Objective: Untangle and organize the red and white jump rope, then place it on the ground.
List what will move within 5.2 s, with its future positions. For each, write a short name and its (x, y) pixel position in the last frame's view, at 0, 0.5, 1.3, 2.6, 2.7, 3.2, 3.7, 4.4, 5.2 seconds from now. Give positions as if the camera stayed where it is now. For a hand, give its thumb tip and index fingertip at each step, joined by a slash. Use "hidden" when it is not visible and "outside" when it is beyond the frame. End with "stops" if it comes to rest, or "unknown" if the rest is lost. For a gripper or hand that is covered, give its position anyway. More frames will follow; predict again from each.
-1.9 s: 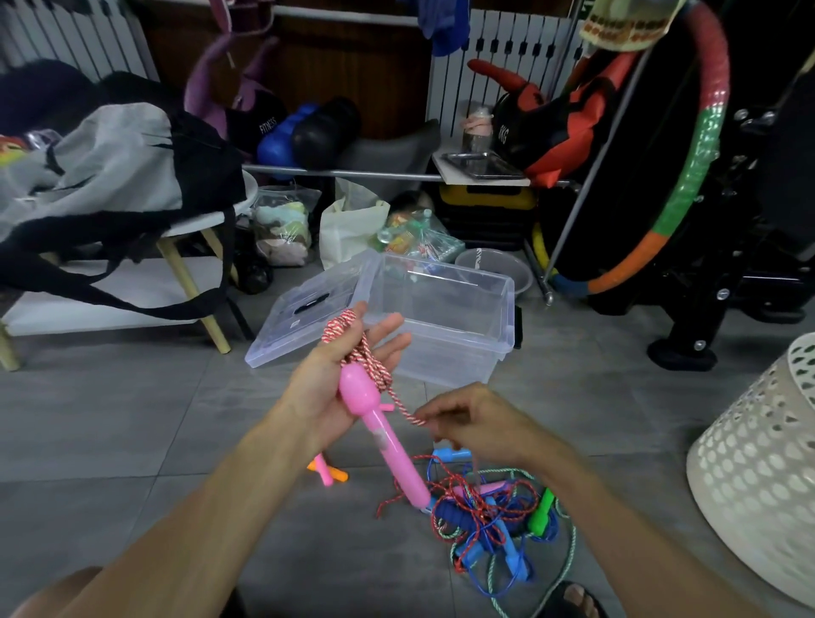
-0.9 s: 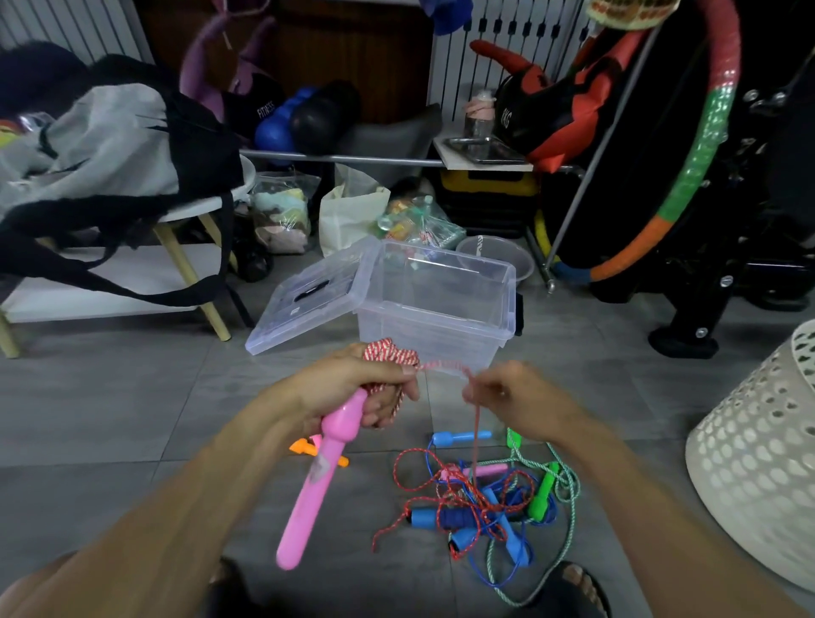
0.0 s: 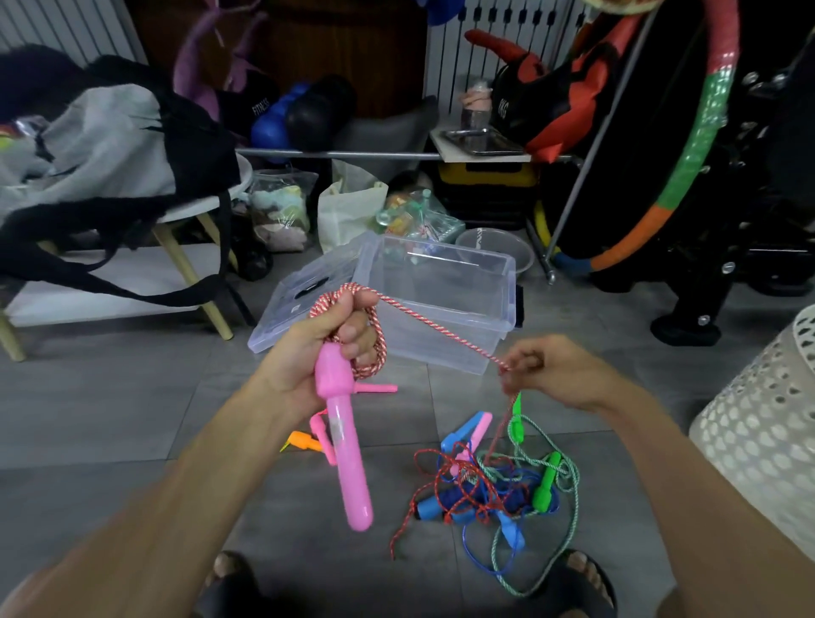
red and white jump rope with pink handles: (346, 350) (365, 363) (332, 335) (365, 377) (368, 373) (347, 343) (384, 390) (326, 351) (346, 350)
green jump rope: (540, 478) (540, 478) (540, 478) (503, 466) (494, 458) (467, 466) (455, 471) (446, 438) (429, 478)
tangled blue and red jump ropes: (474, 494) (470, 513) (467, 512) (448, 499) (450, 507) (445, 526) (446, 529) (452, 526) (453, 534)
left hand: (362, 292)/(379, 301) (393, 325)/(400, 333) (356, 315)/(365, 309) (399, 350)/(396, 364) (401, 345)/(400, 360) (367, 315)/(389, 298) (413, 401)/(403, 407) (359, 316)/(356, 339) (379, 327)/(378, 344)
right hand: (506, 387)/(506, 380) (511, 322)/(509, 334) (446, 405)/(448, 404) (497, 329)/(485, 325) (489, 337)/(483, 328) (427, 405)/(431, 412) (425, 407)/(423, 374) (464, 364)/(454, 368) (419, 411)/(385, 363)

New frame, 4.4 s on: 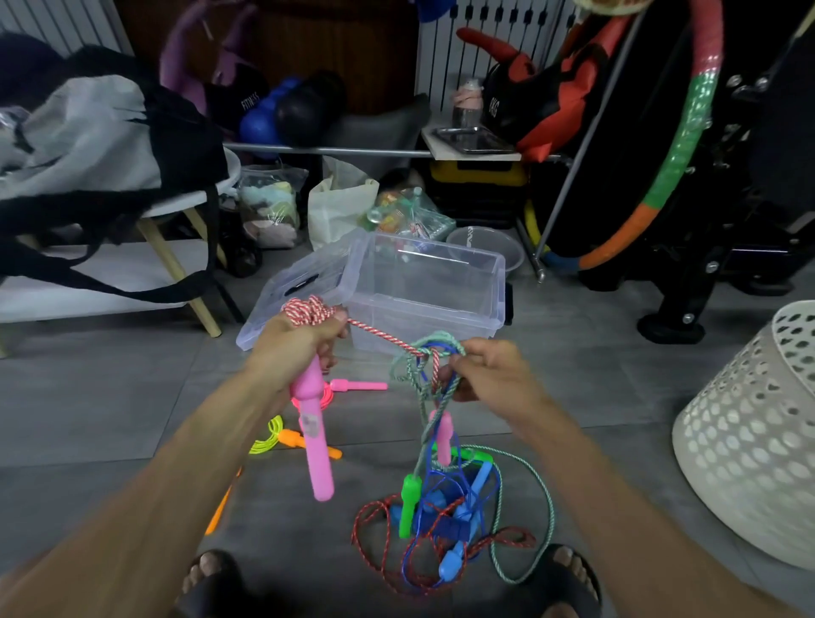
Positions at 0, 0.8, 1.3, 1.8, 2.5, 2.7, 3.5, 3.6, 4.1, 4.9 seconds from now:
red and white jump rope with pink handles: (313, 347) (332, 344) (310, 330) (330, 352) (351, 353) (349, 346) (365, 366) (367, 366) (375, 377) (377, 382)
green jump rope: (433, 433) (410, 471) (408, 439) (429, 429) (438, 434) (443, 430) (436, 437) (435, 436) (434, 454) (429, 469)
left hand: (347, 312)/(344, 334) (364, 321)/(364, 339) (328, 277)/(334, 300) (376, 324)/(365, 338) (383, 342)/(366, 350) (377, 328)/(354, 345) (386, 353)/(371, 358) (390, 352)/(375, 359) (414, 390)/(397, 385) (409, 389)/(406, 389)
right hand: (451, 360)/(441, 364) (406, 406)/(372, 359) (393, 420)/(384, 400) (421, 372)/(427, 379) (446, 333)/(448, 343) (454, 334)/(456, 350) (456, 321)/(446, 329) (445, 338)/(439, 348) (451, 335)/(446, 352) (427, 365)/(427, 376)

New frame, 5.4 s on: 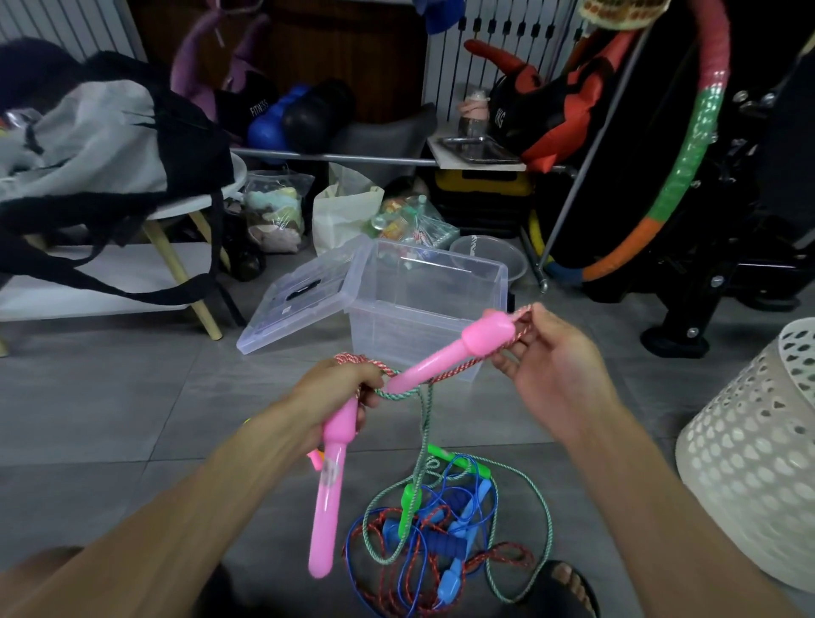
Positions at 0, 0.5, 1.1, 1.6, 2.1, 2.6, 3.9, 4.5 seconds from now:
red and white jump rope with pink handles: (376, 382) (348, 358) (339, 356) (333, 354) (332, 353) (302, 339) (352, 365) (373, 392)
green jump rope: (418, 474) (396, 460) (394, 468) (409, 467) (365, 466) (376, 452) (433, 507) (421, 509)
left hand: (378, 387)/(379, 387) (382, 348)/(383, 356) (374, 334)/(376, 341) (362, 327)/(365, 331) (364, 339)/(365, 340) (332, 316)/(338, 320) (391, 340)/(384, 356) (409, 383)/(393, 386)
right hand: (527, 307)/(517, 312) (449, 381)/(448, 402) (390, 407)/(391, 411) (387, 385)/(395, 432) (378, 421)/(384, 409) (446, 406)/(441, 403) (459, 418)/(440, 405) (436, 333)/(441, 338)

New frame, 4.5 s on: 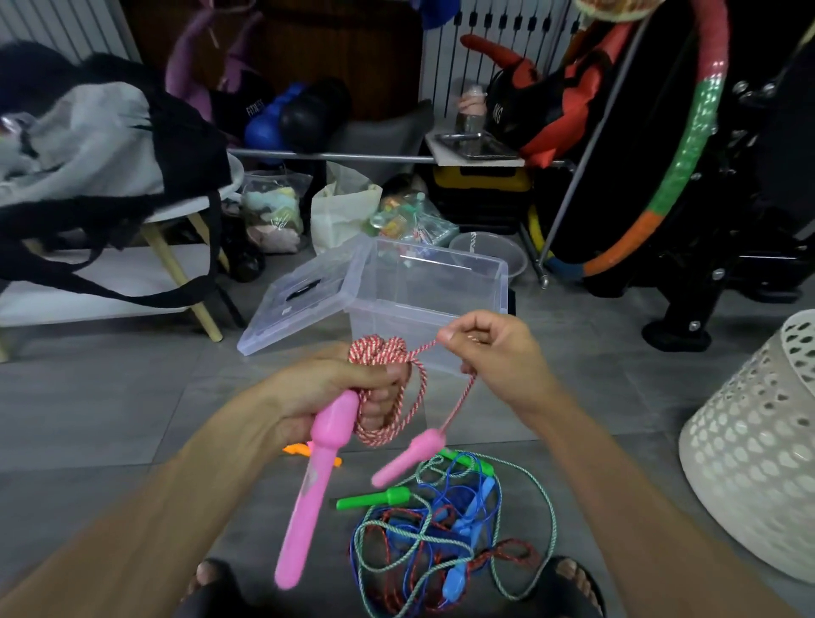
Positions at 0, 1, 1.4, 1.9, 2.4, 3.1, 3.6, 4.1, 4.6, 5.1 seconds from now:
red and white jump rope with pink handles: (374, 392) (390, 405) (385, 416) (387, 408) (405, 390) (421, 412) (417, 397) (402, 405) (417, 412) (423, 407)
left hand: (411, 383)/(395, 387) (422, 425)/(416, 421) (410, 442)/(423, 435) (407, 441)/(417, 427) (396, 380)/(393, 377) (414, 403)/(413, 395) (423, 373)/(411, 396) (399, 375)/(388, 405) (420, 388)/(406, 407) (425, 380)/(426, 387)
right hand: (437, 332)/(442, 337) (422, 404)/(388, 380) (420, 420)/(390, 406) (409, 412)/(398, 400) (408, 400)/(416, 385) (434, 403)/(418, 397) (421, 384)/(427, 398) (535, 342)/(528, 367) (508, 329)/(499, 326) (423, 370)/(418, 377)

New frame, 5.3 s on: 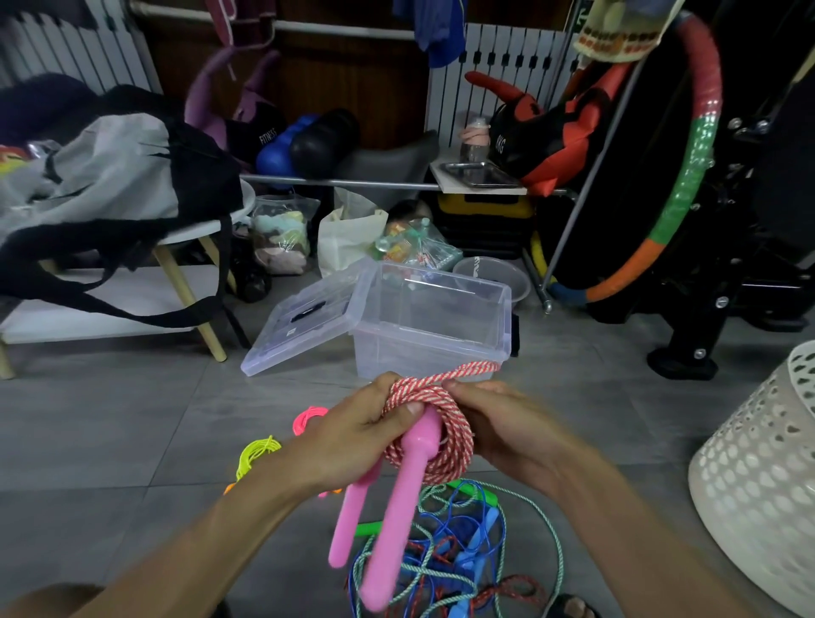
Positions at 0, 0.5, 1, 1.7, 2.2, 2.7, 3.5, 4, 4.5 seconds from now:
red and white jump rope with pink handles: (425, 431) (404, 393) (403, 386) (431, 408) (418, 402) (409, 391) (396, 378) (391, 409) (281, 474)
left hand: (421, 402)/(417, 407) (399, 369)/(387, 386) (388, 363)/(382, 389) (431, 378)/(426, 394) (412, 368)/(412, 372) (405, 368)/(387, 386) (378, 353)/(388, 378) (381, 379)/(386, 403) (293, 464)/(289, 468)
right hand: (434, 384)/(420, 403) (415, 431)/(399, 385) (528, 365)/(537, 289) (480, 371)/(507, 335) (453, 384)/(421, 397) (417, 426)/(409, 401) (481, 350)/(482, 363) (445, 347)/(407, 375) (301, 450)/(295, 470)

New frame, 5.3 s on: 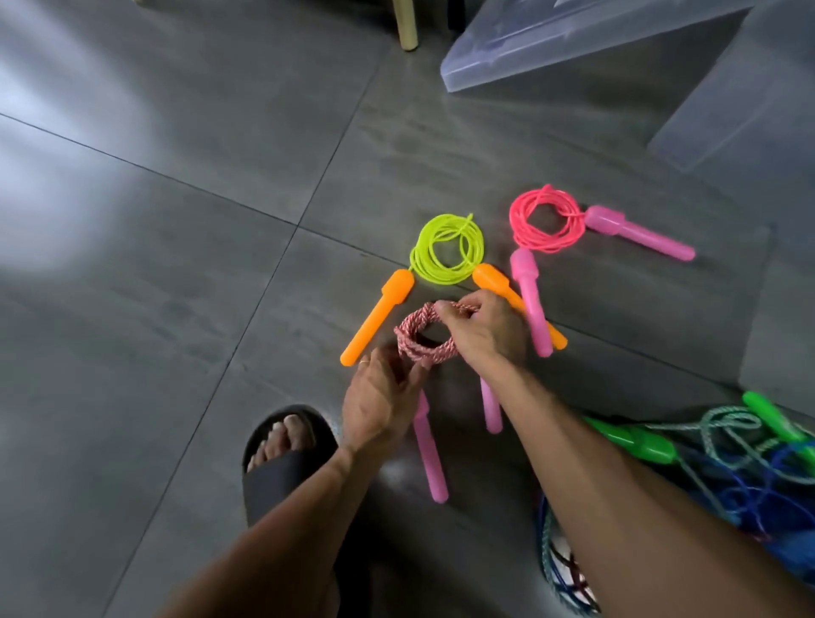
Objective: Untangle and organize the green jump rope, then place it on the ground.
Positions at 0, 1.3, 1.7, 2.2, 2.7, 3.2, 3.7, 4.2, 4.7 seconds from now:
red and white jump rope with pink handles: (432, 335) (465, 388) stops
green jump rope: (688, 452) (687, 484) outside hidden hidden hidden hidden hidden hidden
left hand: (426, 358)/(402, 370) (617, 420)/(606, 406) outside unknown
right hand: (441, 298)/(458, 304) (689, 419)/(702, 385) outside unknown

